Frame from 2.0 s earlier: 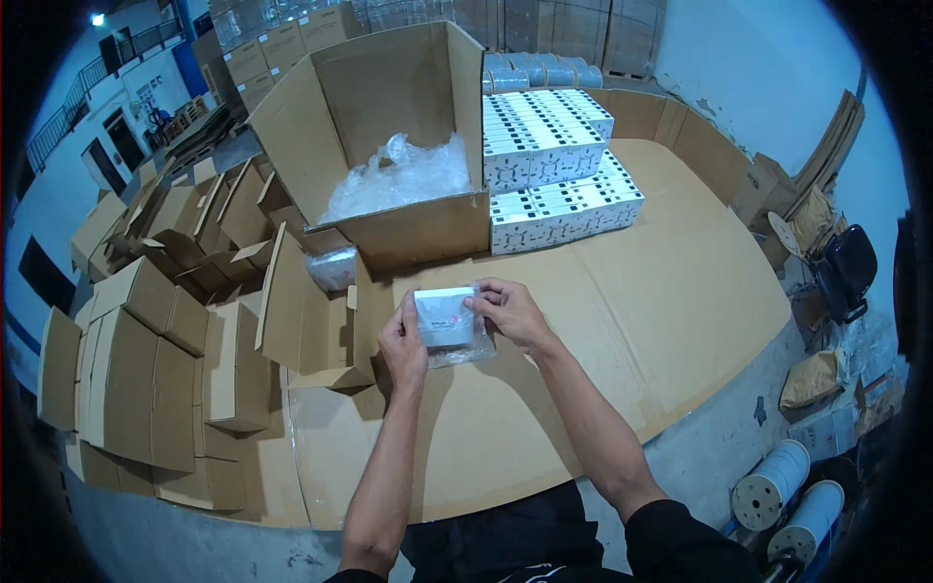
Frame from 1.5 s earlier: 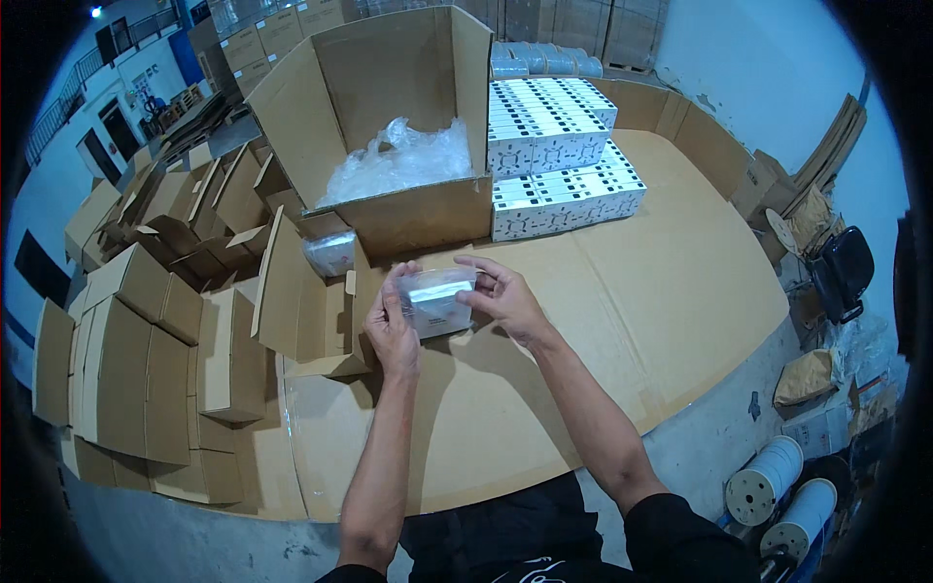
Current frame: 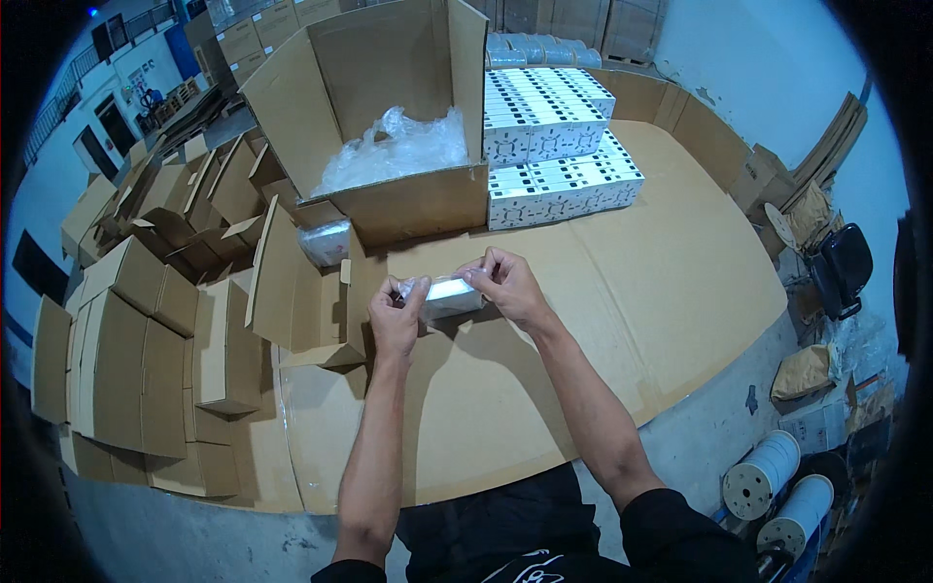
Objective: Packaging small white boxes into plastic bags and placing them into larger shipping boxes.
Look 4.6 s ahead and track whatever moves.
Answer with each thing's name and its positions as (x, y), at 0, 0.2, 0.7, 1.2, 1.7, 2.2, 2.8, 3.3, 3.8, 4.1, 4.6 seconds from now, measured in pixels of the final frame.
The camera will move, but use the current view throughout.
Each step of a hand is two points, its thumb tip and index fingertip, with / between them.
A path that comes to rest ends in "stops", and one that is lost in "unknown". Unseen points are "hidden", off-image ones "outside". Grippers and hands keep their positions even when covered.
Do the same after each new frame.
small white box: (450, 297) (452, 297) (449, 295) (453, 291) (453, 293) (333, 220) (337, 242) (330, 247) stops
clear plastic bag: (445, 293) (446, 292) (446, 295) (451, 293) (452, 294) (330, 222) (336, 244) (329, 249) stops
left hand: (427, 281)/(415, 294) (423, 275)/(413, 292) (410, 272)/(406, 287) (452, 296)/(443, 278) (457, 300)/(447, 284) (446, 371)/(424, 338) (445, 366)/(426, 334) (444, 364)/(426, 331) (430, 352)/(422, 321) stops
right hand: (467, 275)/(478, 280) (471, 270)/(468, 257) (465, 287)/(459, 272) (471, 291)/(467, 281) (477, 289)/(468, 274) (376, 216)/(372, 199) (362, 235)/(354, 225) (352, 246)/(354, 239) (586, 142)/(582, 116) (618, 130)/(613, 100) (613, 127)/(608, 106)

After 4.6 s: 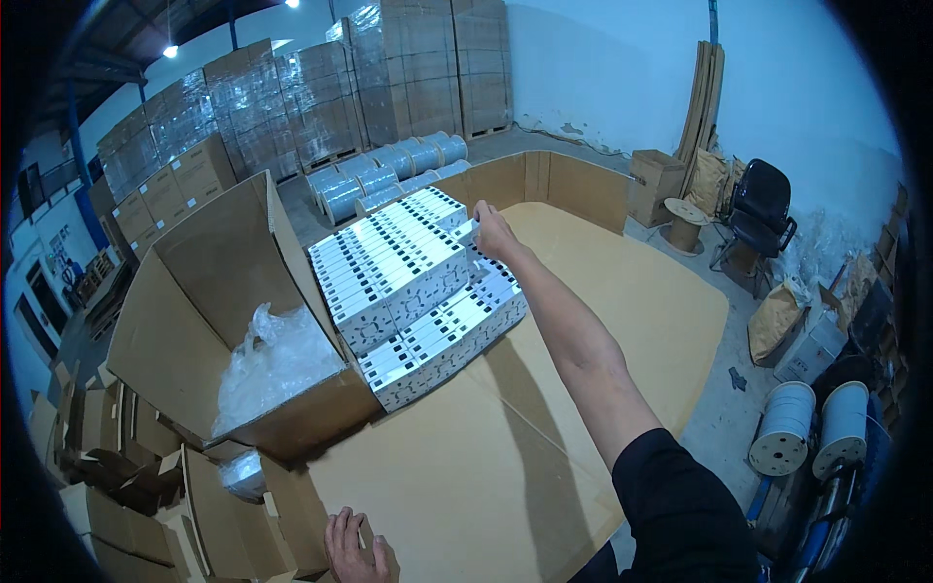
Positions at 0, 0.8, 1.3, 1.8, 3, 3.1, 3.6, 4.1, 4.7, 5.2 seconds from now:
small white box: (466, 232) (473, 345) (357, 467) (365, 473) (357, 481) stops
clear plastic bag: hidden hidden hidden hidden (278, 312) (267, 319) (236, 303) (411, 536) (423, 540) (394, 518)
left hand: (379, 538)/(361, 517) (368, 492)/(359, 477) (351, 487)/(335, 469) (359, 496)/(333, 473) (282, 311)/(260, 311) (280, 321)/(262, 318) (222, 309)/(219, 300) (395, 547)/(381, 537) (380, 539)/(393, 551) (363, 545)/(364, 547)
right hand: (483, 234)/(470, 214) (483, 343)/(481, 323) (390, 480)/(385, 469) (400, 473)/(395, 449) (425, 471)/(418, 443) (424, 472)/(417, 444) (423, 464)/(416, 440) (422, 529)/(422, 513) (425, 507)/(429, 502) (418, 543)/(424, 529)

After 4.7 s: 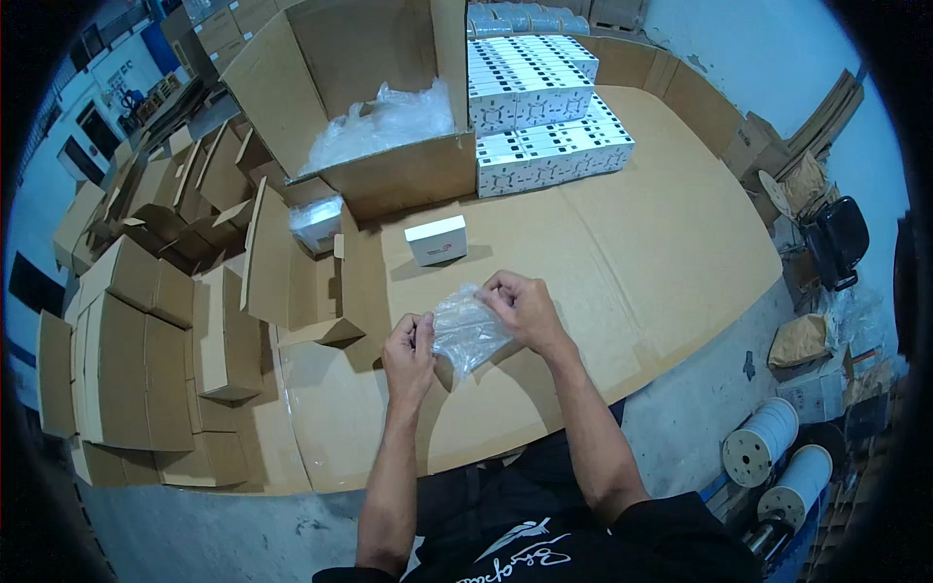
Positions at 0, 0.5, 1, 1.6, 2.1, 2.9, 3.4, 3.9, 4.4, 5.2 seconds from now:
small white box: (436, 240) (436, 240) (436, 240) (436, 240) (436, 240) (436, 240) (436, 240) (436, 240) (436, 240) (456, 211)
clear plastic bag: (466, 329) (448, 297) (448, 329) (451, 336) (453, 335) (458, 339) (460, 338) (460, 332) (456, 313) (450, 312)
left hand: (426, 317)/(431, 336) (407, 318)/(406, 322) (427, 321)/(423, 323) (385, 320)/(398, 323) (468, 338)/(444, 319) (479, 350)/(436, 313) (480, 356)/(444, 317) (479, 356)/(435, 305) (472, 348)/(432, 305) (468, 347)/(425, 301)
right hand: (482, 293)/(486, 291) (462, 330)/(470, 320) (475, 356)/(475, 343) (478, 325)/(479, 329) (474, 310)/(475, 278) (444, 318)/(435, 316) (467, 331)/(456, 315) (476, 329)/(453, 311) (481, 234)/(477, 198) (492, 225)/(499, 211)

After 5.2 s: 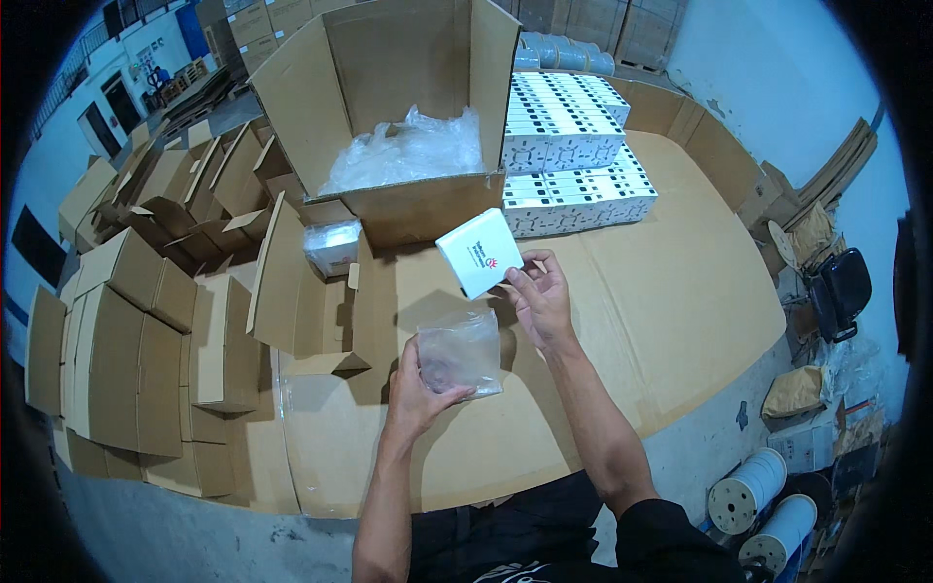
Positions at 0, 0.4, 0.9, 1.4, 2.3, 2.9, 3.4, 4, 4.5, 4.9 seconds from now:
small white box: (480, 254) (463, 284) (469, 297) (457, 310) (443, 307) (441, 322) (452, 309) (459, 317) stops
clear plastic bag: (459, 353) (448, 354) (453, 356) (452, 353) (451, 349) (440, 317) (446, 302) (455, 312) stops
left hand: (474, 389)/(436, 338) (466, 384)/(425, 334) (468, 385)/(424, 330) (465, 378)/(427, 331) (416, 314)/(415, 304) (400, 299)/(408, 286) (419, 297)/(421, 281) (440, 310)/(437, 305) (433, 300)/(417, 317) (431, 298)/(415, 309)
right hand: (512, 271)/(521, 256) (499, 287)/(507, 273) (504, 289)/(508, 274) (486, 295)/(489, 283) (471, 308)/(469, 299) (477, 297)/(480, 295) (468, 313)/(467, 278) (485, 305)/(486, 308) (490, 293)/(492, 285) (484, 317)/(477, 300)

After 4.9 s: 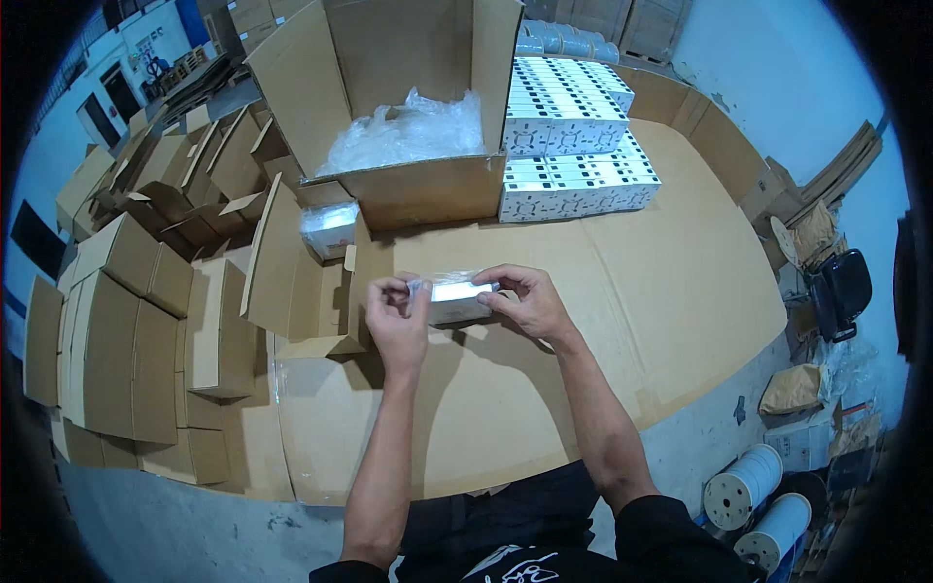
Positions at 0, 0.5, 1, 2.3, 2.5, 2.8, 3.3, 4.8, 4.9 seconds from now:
small white box: (458, 300) (459, 302) (455, 300) (334, 237) (330, 234) (322, 241) stops
clear plastic bag: (453, 296) (458, 303) (453, 302) (334, 239) (328, 236) (320, 242) stops
small white box: hidden hidden hidden hidden hidden hidden hidden (636, 193) (563, 242)
left hand: (426, 283)/(410, 293) (451, 309)/(444, 283) (457, 315)/(433, 280) (443, 405)/(418, 367) (442, 406)/(416, 369) (436, 408)/(413, 368) (436, 382)/(420, 343) (441, 305)/(435, 285) (443, 300)/(440, 282)
right hand: (480, 302)/(473, 285) (484, 302)/(480, 284) (488, 289)/(481, 278) (360, 236)/(355, 223) (353, 239)/(352, 228) (343, 251)/(352, 239) (591, 169)/(586, 166) (637, 207)/(642, 192) (570, 254)/(575, 238)

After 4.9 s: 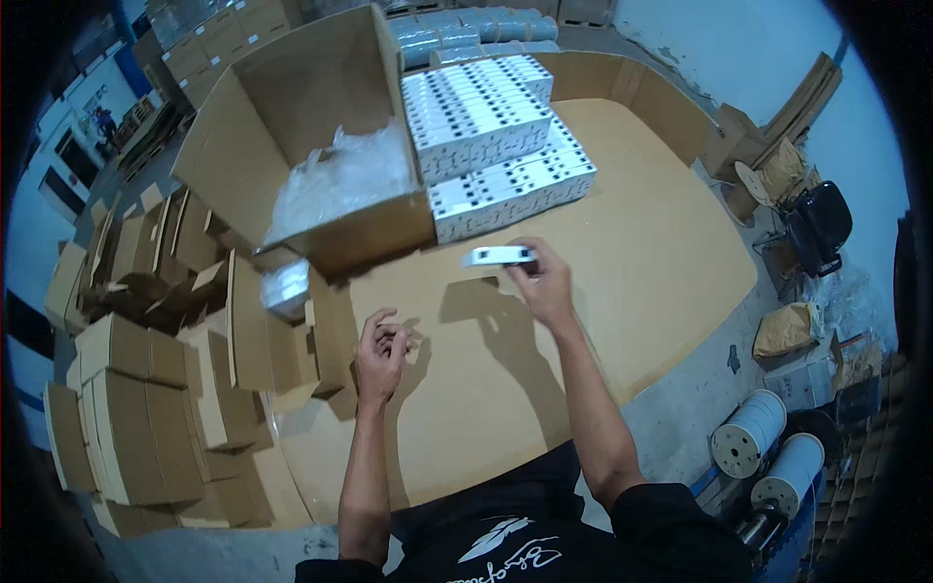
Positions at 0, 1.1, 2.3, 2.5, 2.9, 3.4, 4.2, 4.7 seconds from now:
small white box: (499, 258) (411, 309) stops
bunch of clear plastic bags: hidden hidden hidden hidden hidden hidden (352, 151) (349, 207)
left hand: (401, 328)/(396, 312) (400, 328)/(382, 301) (343, 137)/(332, 139) (348, 142)/(332, 147) (334, 119)/(326, 123) (340, 152)/(322, 155) (332, 141)/(335, 135) (339, 239)/(335, 220)
right hand: (511, 264)/(513, 248) (442, 313)/(440, 280) (463, 337)/(463, 299) (461, 342)/(460, 300) (462, 335)/(462, 294) unknown

